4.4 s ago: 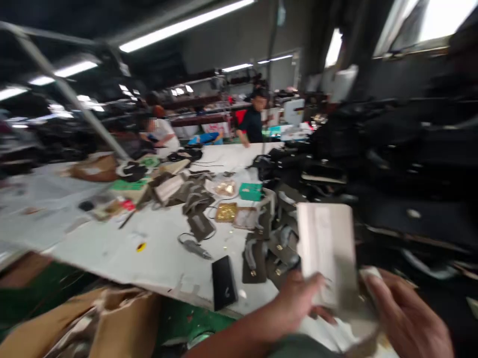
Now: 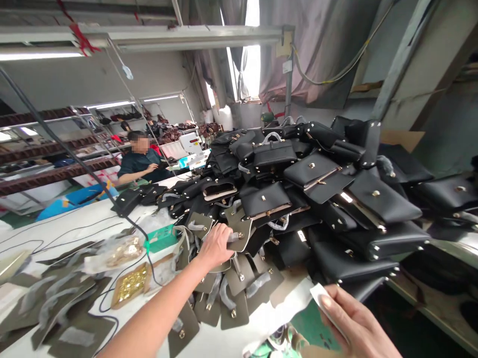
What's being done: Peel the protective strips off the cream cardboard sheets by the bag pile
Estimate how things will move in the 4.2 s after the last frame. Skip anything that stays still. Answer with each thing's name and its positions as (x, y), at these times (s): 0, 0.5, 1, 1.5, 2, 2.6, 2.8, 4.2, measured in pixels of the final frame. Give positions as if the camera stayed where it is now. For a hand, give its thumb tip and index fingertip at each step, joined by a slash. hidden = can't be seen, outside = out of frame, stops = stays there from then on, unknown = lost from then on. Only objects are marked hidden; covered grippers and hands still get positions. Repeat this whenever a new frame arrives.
cream-backed olive bag flap: (236, 231) (324, 310) (366, 297) (357, 288) (380, 310) (357, 276) (367, 274) (360, 271)
small white-wrapped blade: (320, 295) (316, 267) (360, 267) (374, 286) (388, 305) (407, 338) (398, 330) (387, 323)
left hand: (233, 244)/(235, 235) (306, 280)/(310, 262) (364, 260)/(351, 251) (336, 243)/(327, 244) (357, 288)/(344, 279) (367, 303)/(364, 304) (383, 307)/(375, 309) (386, 303)/(375, 295)
right hand: (321, 293)/(323, 319) (321, 266)/(325, 285) (355, 261)/(368, 284) (380, 326)/(396, 354) (387, 302)/(387, 326) (408, 333)/outside (404, 335)/outside (396, 332)/(385, 322)

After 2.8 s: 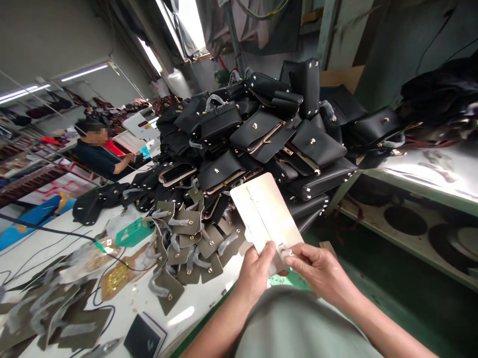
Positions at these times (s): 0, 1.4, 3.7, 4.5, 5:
cream-backed olive bag flap: hidden hidden hidden (159, 235) (172, 228)
small white-wrapped blade: (286, 255) (286, 251) outside (262, 238) (246, 240)
curled tape backing strip: hidden hidden (465, 351) (263, 264) (244, 267)
left hand: (277, 242)/(282, 243) (281, 239)/(280, 233) outside (252, 251)/(254, 248) (183, 239)/(187, 221)
right hand: (286, 257)/(288, 271) (287, 256)/(286, 250) outside/(453, 314) (257, 243)/(263, 249) unknown

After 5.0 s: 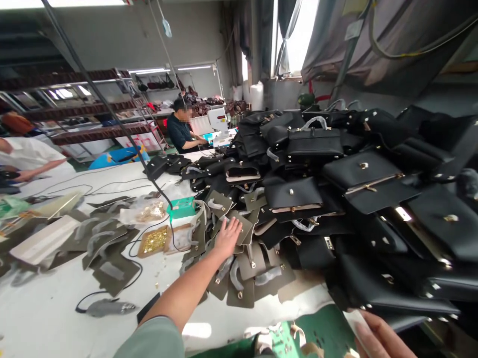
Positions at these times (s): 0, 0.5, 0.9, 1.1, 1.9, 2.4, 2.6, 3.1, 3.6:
cream-backed olive bag flap: (239, 229) (260, 244) outside hidden hidden hidden hidden hidden hidden
small white-wrapped blade: (369, 320) (346, 309) (366, 301) (404, 325) outside outside outside outside outside
curled tape backing strip: outside (339, 355) hidden hidden hidden hidden hidden hidden hidden
left hand: (234, 242)/(243, 225) (253, 228)/(258, 220) (361, 313)/(364, 295) (403, 349)/(405, 332) outside outside outside outside outside

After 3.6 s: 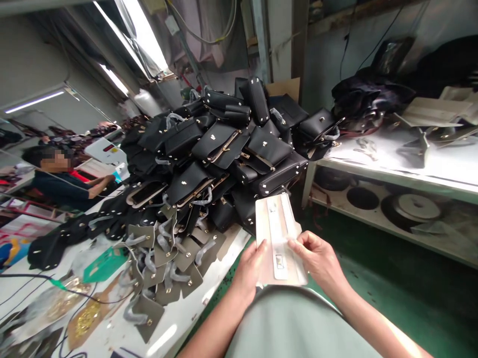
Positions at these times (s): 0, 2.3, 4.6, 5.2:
cream-backed olive bag flap: (279, 242) outside hidden hidden
cream-backed olive bag flap: hidden hidden (149, 225) (168, 241)
small white-wrapped blade: (290, 242) (370, 249) hidden hidden
left hand: (269, 240)/(275, 239) (416, 164)/(407, 169) (152, 225)/(150, 219) unknown
right hand: (289, 240)/(300, 251) (384, 240)/(380, 261) unknown

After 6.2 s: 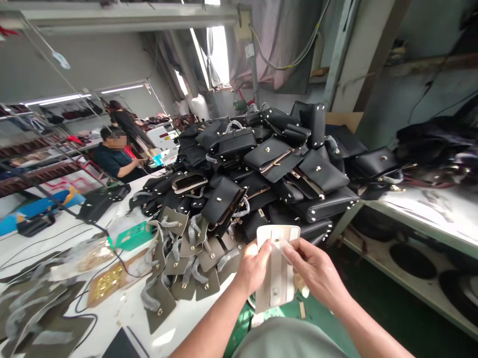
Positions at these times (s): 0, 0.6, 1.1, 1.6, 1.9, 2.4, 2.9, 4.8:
cream-backed olive bag flap: (276, 266) (264, 259) (259, 261) (252, 246) (256, 240) (264, 242) (268, 239) outside
small white-wrapped blade: (282, 245) (277, 257) (273, 265) (277, 260) (269, 270) (279, 272) hidden (445, 342)
left hand: (272, 239)/(274, 240) (264, 232)/(265, 235) unknown
right hand: (287, 248)/(293, 264) (261, 274)/(272, 289) (270, 262)/(277, 279) (272, 263)/(276, 270) (266, 267)/(268, 276) (276, 274)/(279, 264) (275, 273)/(283, 286) (463, 334)/(441, 345)

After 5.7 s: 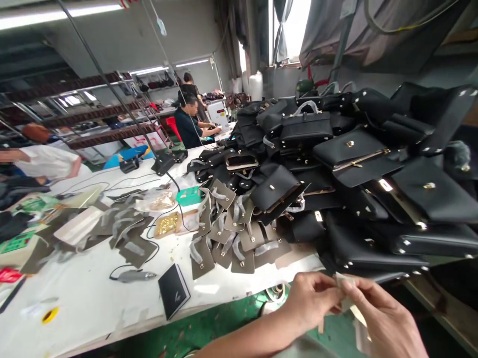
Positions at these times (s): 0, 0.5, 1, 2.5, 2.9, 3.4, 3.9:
cream-backed olive bag flap: (252, 236) (245, 228) (233, 207) (427, 302) (400, 285) (362, 269) (321, 274)
small white-wrapped blade: (344, 282) hidden hidden (379, 267) (364, 269) (347, 271) (333, 272)
left hand: (345, 289)/(343, 291) (251, 215)/(250, 204) (238, 204)/(238, 202) (359, 263)/(347, 257) (367, 265)/(341, 252) (345, 253)/(329, 243) (317, 253)/(316, 246)

